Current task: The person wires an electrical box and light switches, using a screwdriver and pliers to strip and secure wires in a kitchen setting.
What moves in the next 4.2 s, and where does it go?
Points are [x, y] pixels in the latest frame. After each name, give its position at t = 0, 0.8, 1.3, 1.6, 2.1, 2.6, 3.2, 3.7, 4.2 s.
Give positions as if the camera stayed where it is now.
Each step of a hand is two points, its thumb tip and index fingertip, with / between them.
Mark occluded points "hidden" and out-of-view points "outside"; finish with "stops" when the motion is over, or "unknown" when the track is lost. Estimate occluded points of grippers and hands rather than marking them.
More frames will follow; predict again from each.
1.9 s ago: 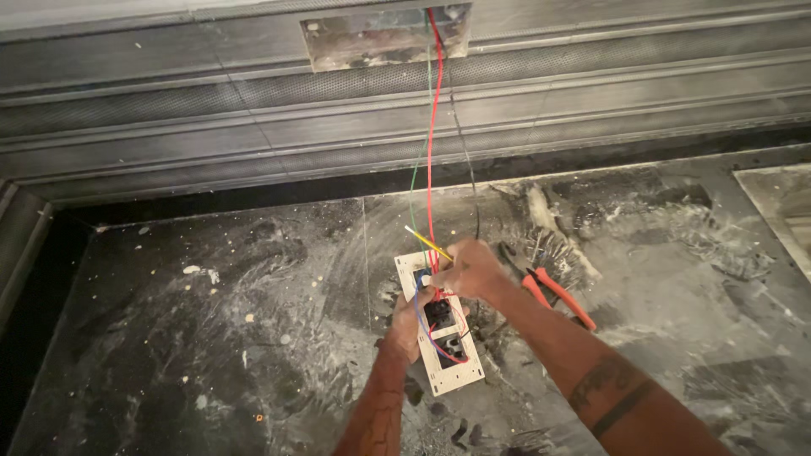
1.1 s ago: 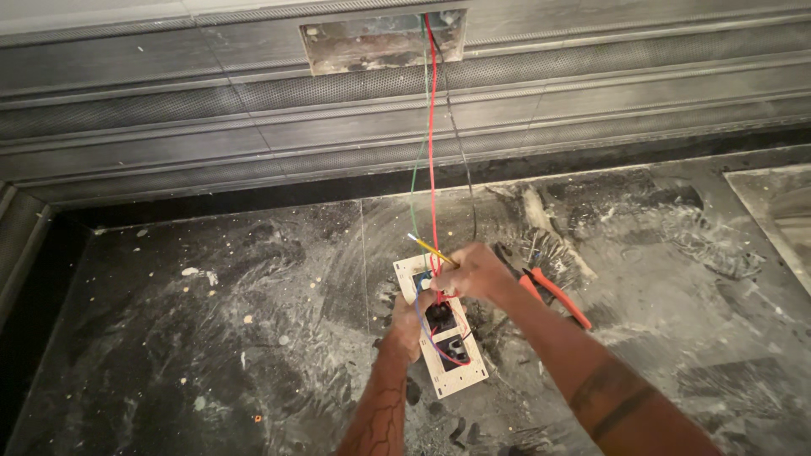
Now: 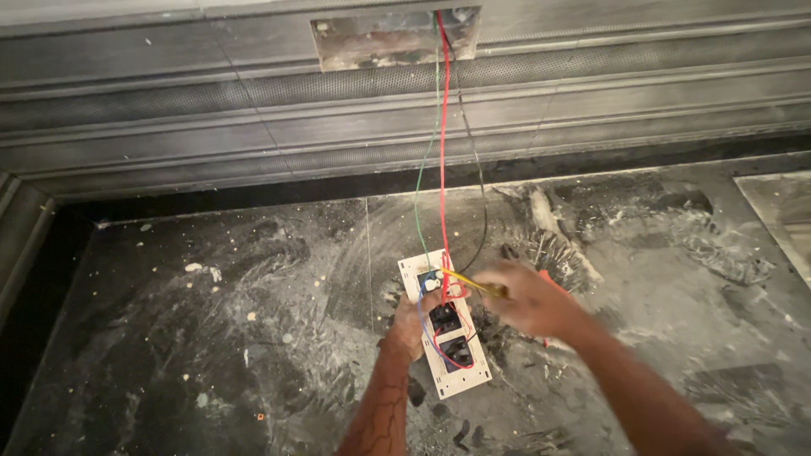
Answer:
yellow screwdriver: [479, 286] [489, 301] [470, 294] [472, 288] [465, 284] [465, 285] [464, 286] hidden hidden
left hand: [441, 293]/[452, 283] [438, 289]/[445, 271] stops
right hand: [479, 300]/[474, 287] [484, 310]/[496, 298] [468, 298]/[476, 287] [470, 292]/[482, 277] [463, 286]/[487, 273] [467, 290]/[478, 267] [473, 287]/[471, 270] [479, 287]/[484, 281] [469, 280]/[491, 268]

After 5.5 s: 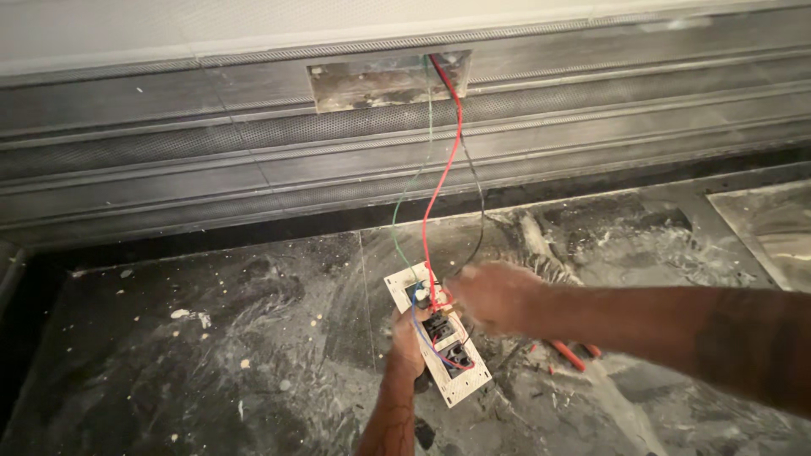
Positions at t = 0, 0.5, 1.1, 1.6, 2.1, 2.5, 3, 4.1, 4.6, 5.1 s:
yellow screwdriver: hidden hidden hidden hidden [455, 310] [456, 310] [456, 310] [461, 306] [455, 277] [425, 260]
left hand: [427, 314]/[435, 291] [430, 316]/[439, 289] [429, 314]/[438, 291] [425, 309]/[443, 291] [428, 311]/[445, 294] [425, 306]/[443, 290] [422, 311]/[442, 294] [426, 307]/[440, 291] [430, 307]/[445, 293] [421, 315]/[426, 314]
right hand: [465, 313]/[469, 300] [476, 320]/[472, 301] [469, 315]/[480, 299] [487, 317]/[490, 312] [470, 309]/[483, 302] [492, 314]/[476, 295] [463, 314]/[480, 303] [471, 309]/[480, 296] [457, 288]/[459, 292] [430, 271]/[433, 263]

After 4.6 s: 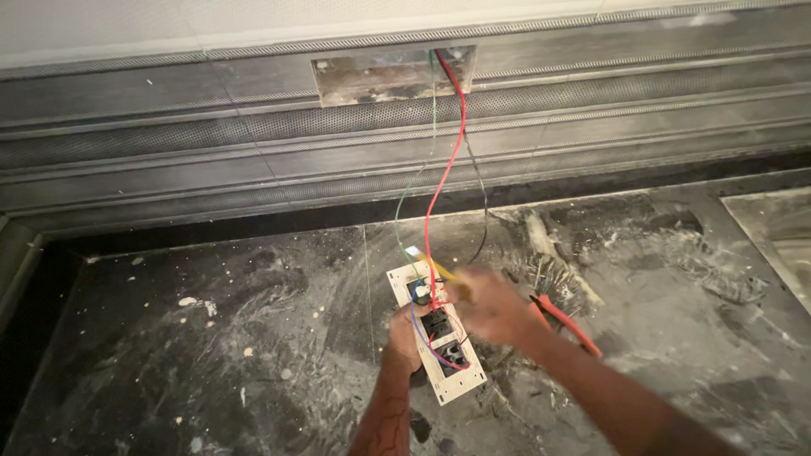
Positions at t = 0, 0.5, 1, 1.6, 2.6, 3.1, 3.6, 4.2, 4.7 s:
yellow screwdriver: [450, 277] [421, 260] [423, 270] [464, 345] [491, 313] [465, 328] [491, 325] [483, 331] [467, 318]
left hand: [426, 306]/[442, 293] [418, 314]/[423, 313] [417, 312]/[424, 310] [416, 313]/[434, 295] stops
right hand: [452, 289]/[454, 292] [426, 271]/[429, 263] [415, 278]/[433, 276] [451, 347]/[463, 346] [471, 335]/[483, 328] [468, 331]/[477, 334] [483, 338]/[475, 360] [479, 340]/[488, 335] [467, 311]/[493, 323]

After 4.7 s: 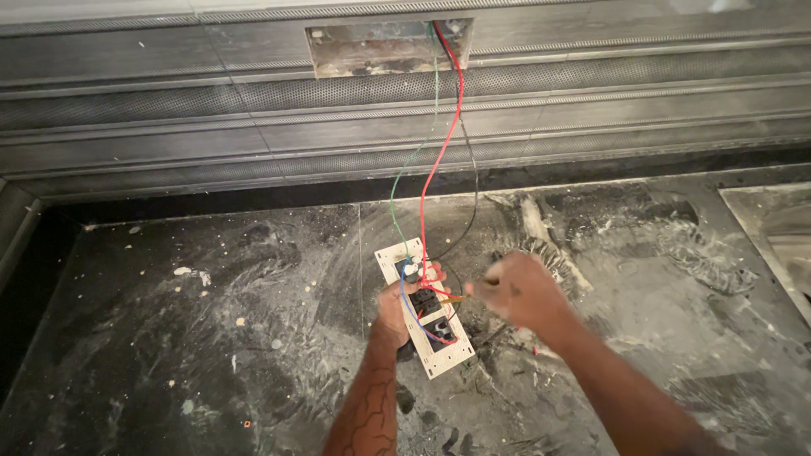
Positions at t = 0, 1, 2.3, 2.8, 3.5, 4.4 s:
yellow screwdriver: [468, 296] [464, 298] [462, 293] [462, 294] [467, 298] [491, 290]
right hand: [468, 289]/[495, 303] [467, 292]/[491, 299] [461, 296]/[469, 298] [457, 297]/[462, 291] [467, 297]/[477, 299] [493, 300]/[488, 290]

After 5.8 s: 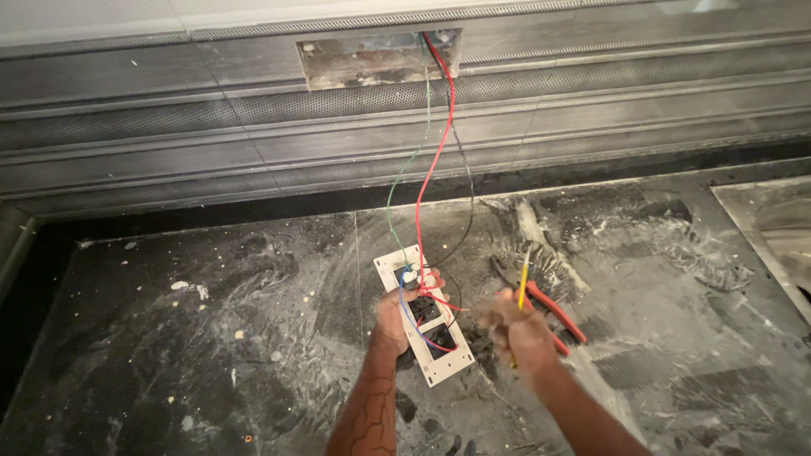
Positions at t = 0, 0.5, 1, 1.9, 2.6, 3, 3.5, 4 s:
yellow screwdriver: [521, 301] [469, 308] [469, 303] [473, 319] [479, 312] [458, 338] [484, 295] [457, 280]
left hand: [415, 294]/[434, 274] [419, 289]/[431, 271] [398, 291]/[360, 258] [446, 312]/[443, 323] [445, 307]/[439, 320] [441, 306]/[439, 312] [439, 308]/[439, 318] [448, 317]/[448, 325]
right hand: [500, 297]/[482, 318] [459, 315]/[480, 319] [454, 319]/[450, 315] [457, 325]/[453, 335] [450, 326]/[450, 323] [461, 336]/[460, 314] [459, 300]/[461, 323] [436, 299]/[440, 304]

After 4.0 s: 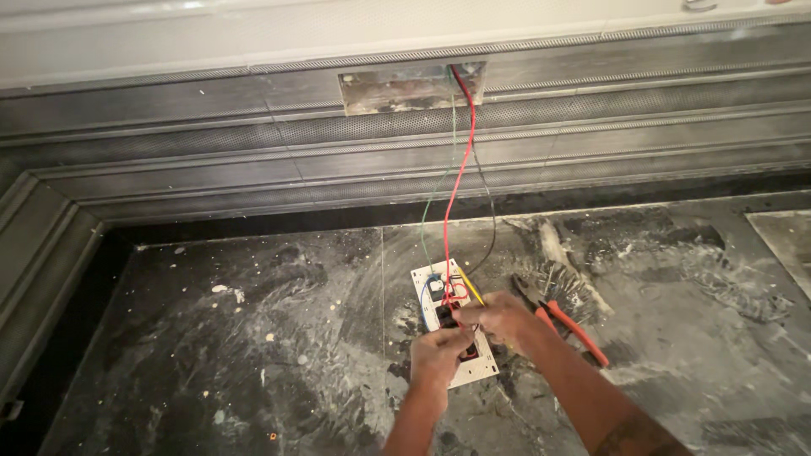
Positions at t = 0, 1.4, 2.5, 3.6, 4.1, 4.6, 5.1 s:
white switch plate with wiring: [455, 323] [472, 323] [480, 324] stops
yellow screwdriver: [480, 300] [508, 302] [516, 296] [503, 300] [494, 300] stops
left hand: [470, 335]/[470, 342] [475, 308]/[462, 316] [473, 317]/[482, 315] [468, 316]/[477, 316] [464, 318]/[474, 317] stops
right hand: [459, 316]/[463, 322] [491, 319]/[491, 321] [499, 308]/[500, 304] [495, 316]/[497, 312] [489, 314]/[493, 310] [485, 322]/[491, 317] [488, 322]/[497, 321]

